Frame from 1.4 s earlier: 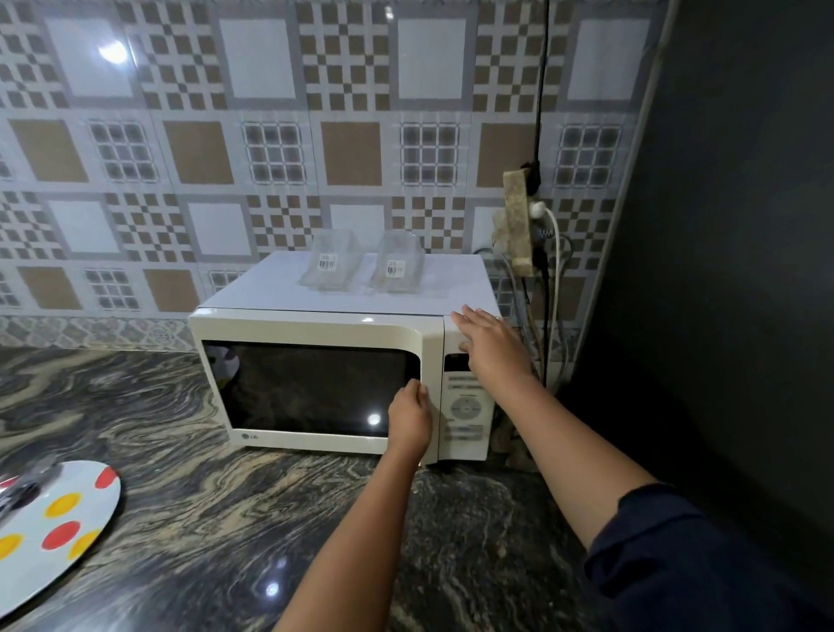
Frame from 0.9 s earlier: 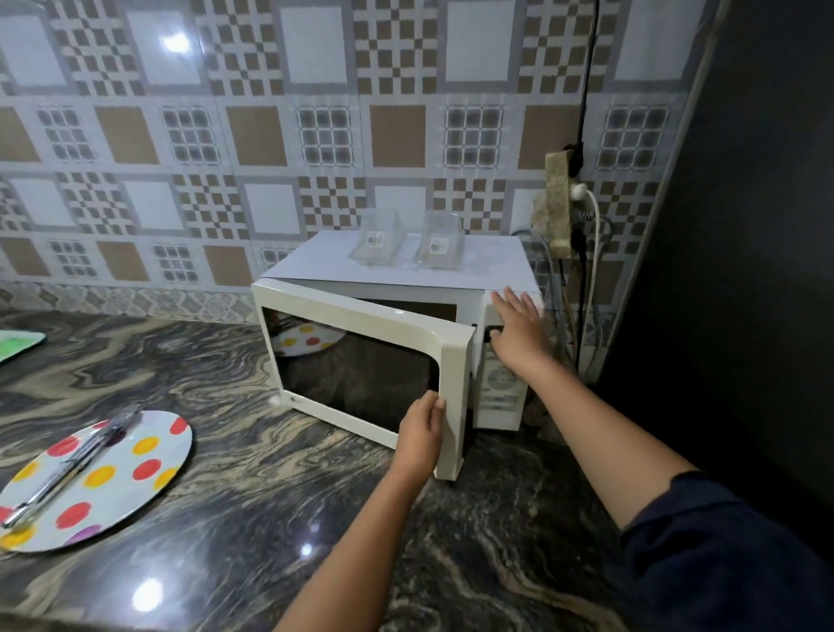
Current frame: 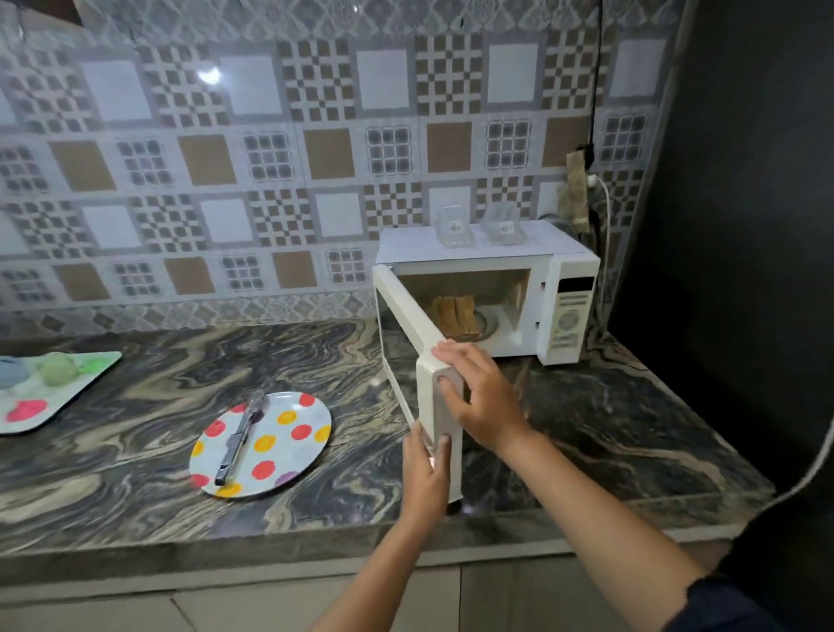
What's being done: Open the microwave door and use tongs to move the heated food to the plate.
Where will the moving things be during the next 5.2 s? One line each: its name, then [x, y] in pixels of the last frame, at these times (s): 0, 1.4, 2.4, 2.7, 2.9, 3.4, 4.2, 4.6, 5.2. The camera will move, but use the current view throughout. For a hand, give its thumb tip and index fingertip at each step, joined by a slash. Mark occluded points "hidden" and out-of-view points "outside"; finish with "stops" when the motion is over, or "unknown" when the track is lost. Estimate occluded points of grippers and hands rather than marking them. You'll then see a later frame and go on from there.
white microwave door: [410, 367] [362, 368] stops
polka dot plate: [262, 444] [262, 446] [286, 464] [274, 478] [252, 498] outside outside [583, 505] [512, 430]
left hand: [450, 429]/[439, 411] [195, 442]/[196, 441] [220, 443]/[211, 426] [205, 459]/[197, 437] [177, 482]/[166, 461] outside/[84, 612] [462, 613]/[447, 558] [521, 458]/[511, 435] [464, 409]/[455, 401]
right hand: [442, 373]/[431, 353] [254, 410]/[261, 392] [323, 428]/[331, 413] [315, 440]/[324, 425] [300, 458]/[310, 439] [293, 587]/[308, 549] outside [670, 494]/[675, 478] [560, 402]/[563, 406]

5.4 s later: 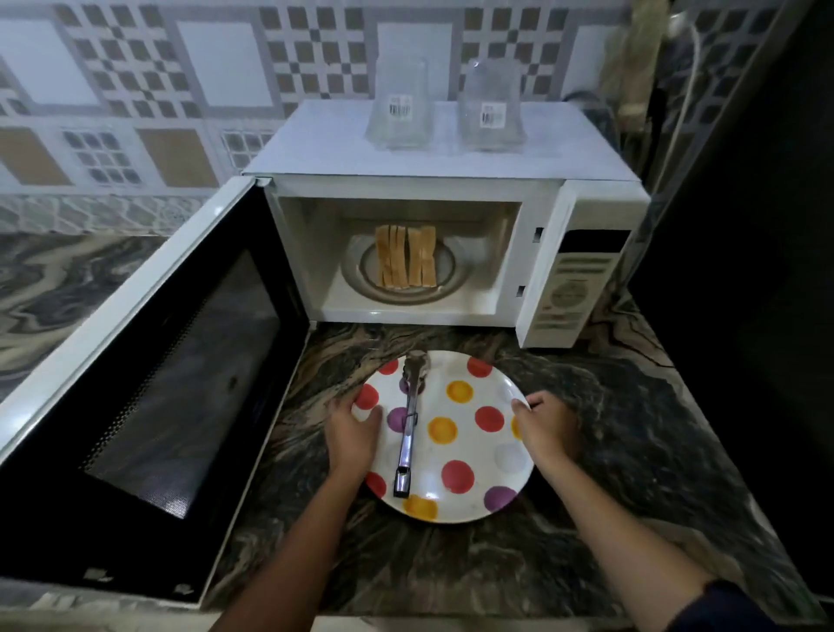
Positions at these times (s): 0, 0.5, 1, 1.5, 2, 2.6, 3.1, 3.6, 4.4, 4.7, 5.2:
metal tongs: [408, 424] [408, 424] [406, 432] [407, 384] [404, 326] [396, 333] [409, 325] [393, 311] [375, 298] [378, 299] [380, 277]
left hand: [381, 410]/[369, 391] [367, 428]/[358, 403] [357, 436]/[360, 418] [384, 305]/[395, 341] [366, 276]/[375, 282] [369, 286]/[387, 298] [320, 429]/[317, 413] [329, 452]/[327, 405] stops
right hand: [519, 400]/[521, 409] [490, 385]/[504, 379] [397, 417]/[406, 415] [409, 382]/[418, 375] [462, 390]/[473, 371] [423, 358]/[426, 378] [407, 359]/[447, 336] [377, 329]/[414, 314] [367, 322]/[404, 310] [371, 317]/[404, 312] [379, 287]/[389, 292]

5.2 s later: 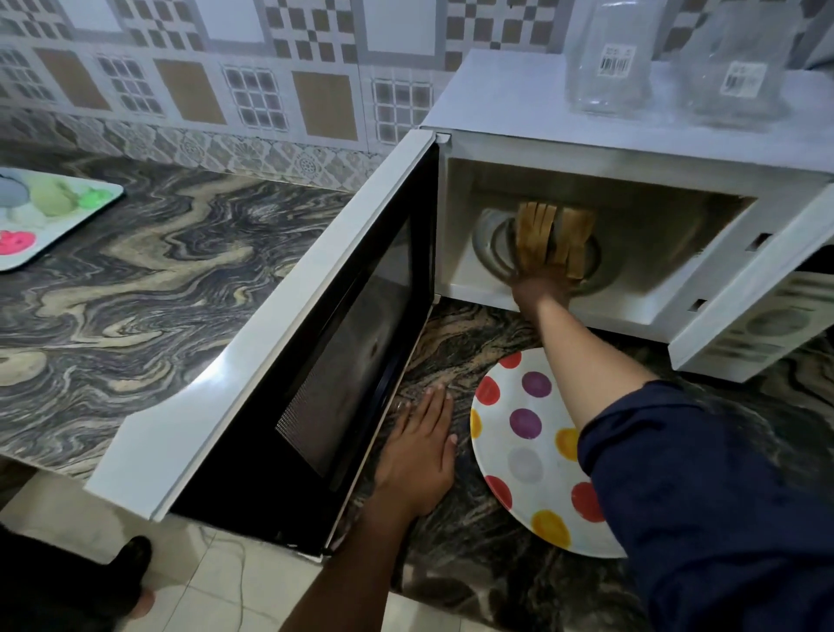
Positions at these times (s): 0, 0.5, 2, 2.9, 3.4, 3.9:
metal tongs: [532, 261] [531, 258] [646, 487] [632, 351] [564, 282] [573, 270]
stack of bread slices: [533, 235] [536, 240] [648, 455] [649, 487] stops
left hand: [453, 434]/[447, 388] [450, 437]/[443, 401] [450, 435]/[446, 393] [449, 447]/[444, 422] [452, 445]/[448, 412] [449, 443]/[446, 407]
right hand: [521, 272]/[526, 277] [542, 276]/[547, 282] [627, 526]/[646, 525] [603, 385]/[662, 385] [546, 301]/[586, 299] [580, 294]/[588, 289]

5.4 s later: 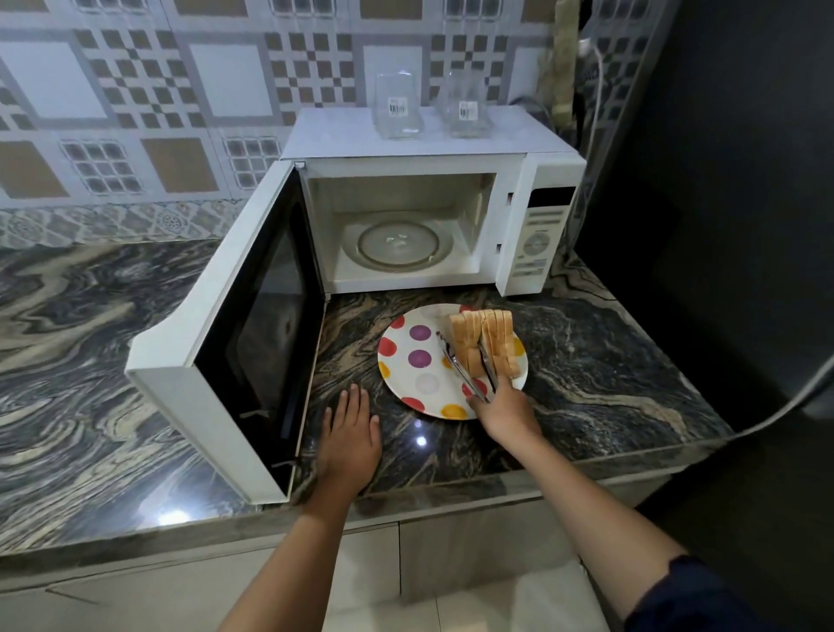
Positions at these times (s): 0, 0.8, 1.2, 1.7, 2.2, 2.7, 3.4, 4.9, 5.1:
metal tongs: [472, 367] [522, 357] [453, 253] [433, 231] [424, 255] [429, 299] [422, 345] [439, 355] [439, 355]
left hand: [375, 416]/[360, 385] [442, 367]/[435, 370] [432, 205]/[447, 211] [363, 185]/[366, 181] [390, 213]/[395, 210] [411, 247]/[416, 249] [373, 401]/[353, 380] [372, 365]/[361, 354] [383, 357]/[372, 344]
right hand: [466, 391]/[490, 382] [519, 392]/[536, 387] [468, 308]/[478, 278] [474, 273]/[479, 287] [459, 269]/[448, 258] [433, 288]/[430, 320] [431, 350]/[429, 352] [528, 303]/[527, 298] [528, 333]/[526, 328]

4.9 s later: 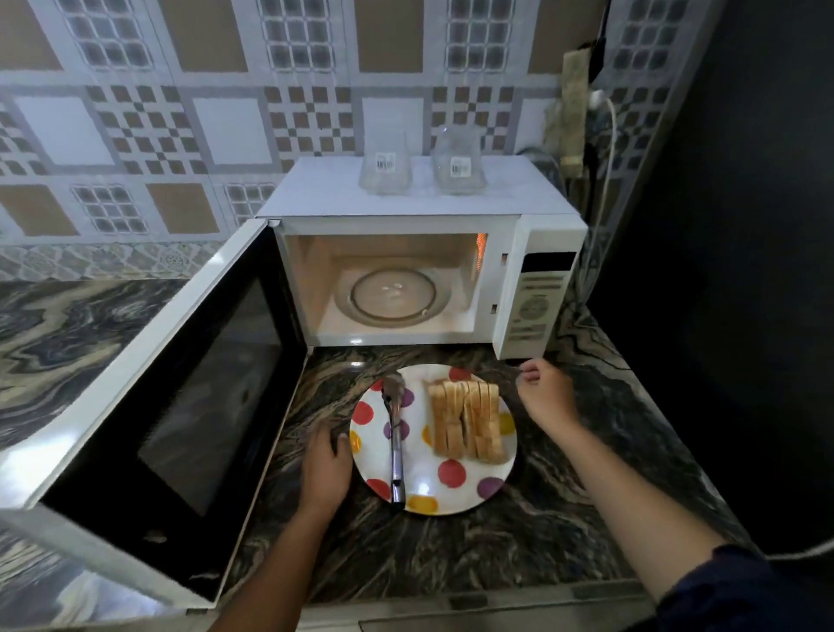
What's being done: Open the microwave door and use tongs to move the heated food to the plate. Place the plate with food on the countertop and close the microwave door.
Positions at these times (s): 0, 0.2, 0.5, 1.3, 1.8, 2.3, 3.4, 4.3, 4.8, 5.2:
polka dot plate: [433, 438] [434, 436] [437, 443] [443, 462] [431, 532] outside outside [106, 477] [141, 460] [143, 455]
left hand: [342, 436]/[333, 420] [354, 428]/[346, 410] [365, 434]/[362, 410] [364, 452]/[358, 432] [335, 531]/[326, 504] outside outside outside/[5, 445] [29, 447]/[48, 421] [20, 458]/[45, 420]
right hand: [519, 377]/[519, 370] [520, 409]/[520, 401] [515, 424]/[510, 415] [513, 414]/[508, 406] [508, 471]/[505, 456] outside outside [166, 442]/[170, 434] [192, 440]/[207, 419] [191, 453]/[204, 421]

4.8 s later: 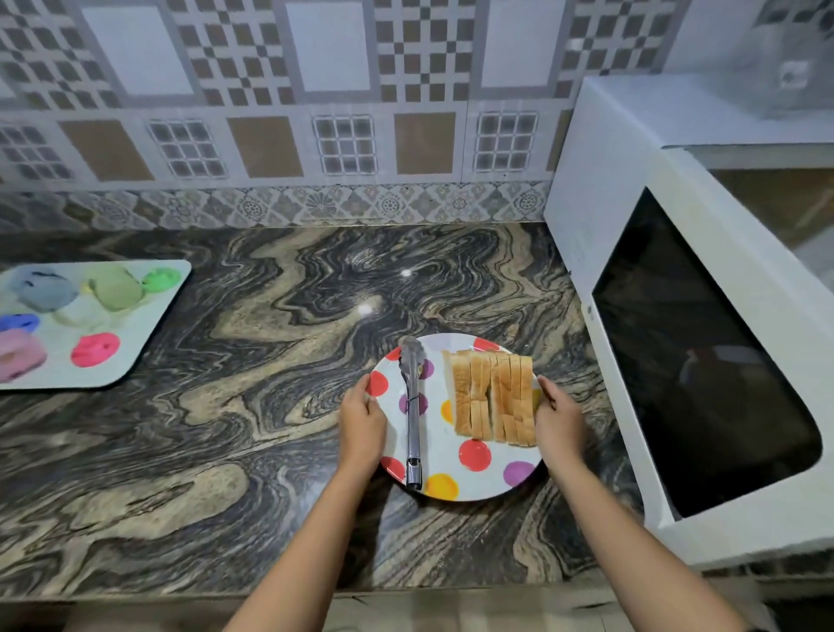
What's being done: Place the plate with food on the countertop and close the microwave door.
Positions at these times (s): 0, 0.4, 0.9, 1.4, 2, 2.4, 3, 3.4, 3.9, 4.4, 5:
white microwave door: [704, 358] [704, 358] [704, 358] [701, 375] [721, 345] [737, 305] [720, 255] [739, 248] [711, 252] [711, 249] [696, 246]
polka dot plate: [456, 416] [459, 411] [449, 381] stops
left hand: [369, 401]/[368, 375] [373, 413]/[377, 374] [366, 430]/[370, 411] [622, 337]/[640, 320] outside outside outside outside outside outside outside
right hand: [545, 399]/[538, 377] [546, 412]/[539, 379] [535, 457]/[529, 415] outside outside outside outside outside outside outside outside

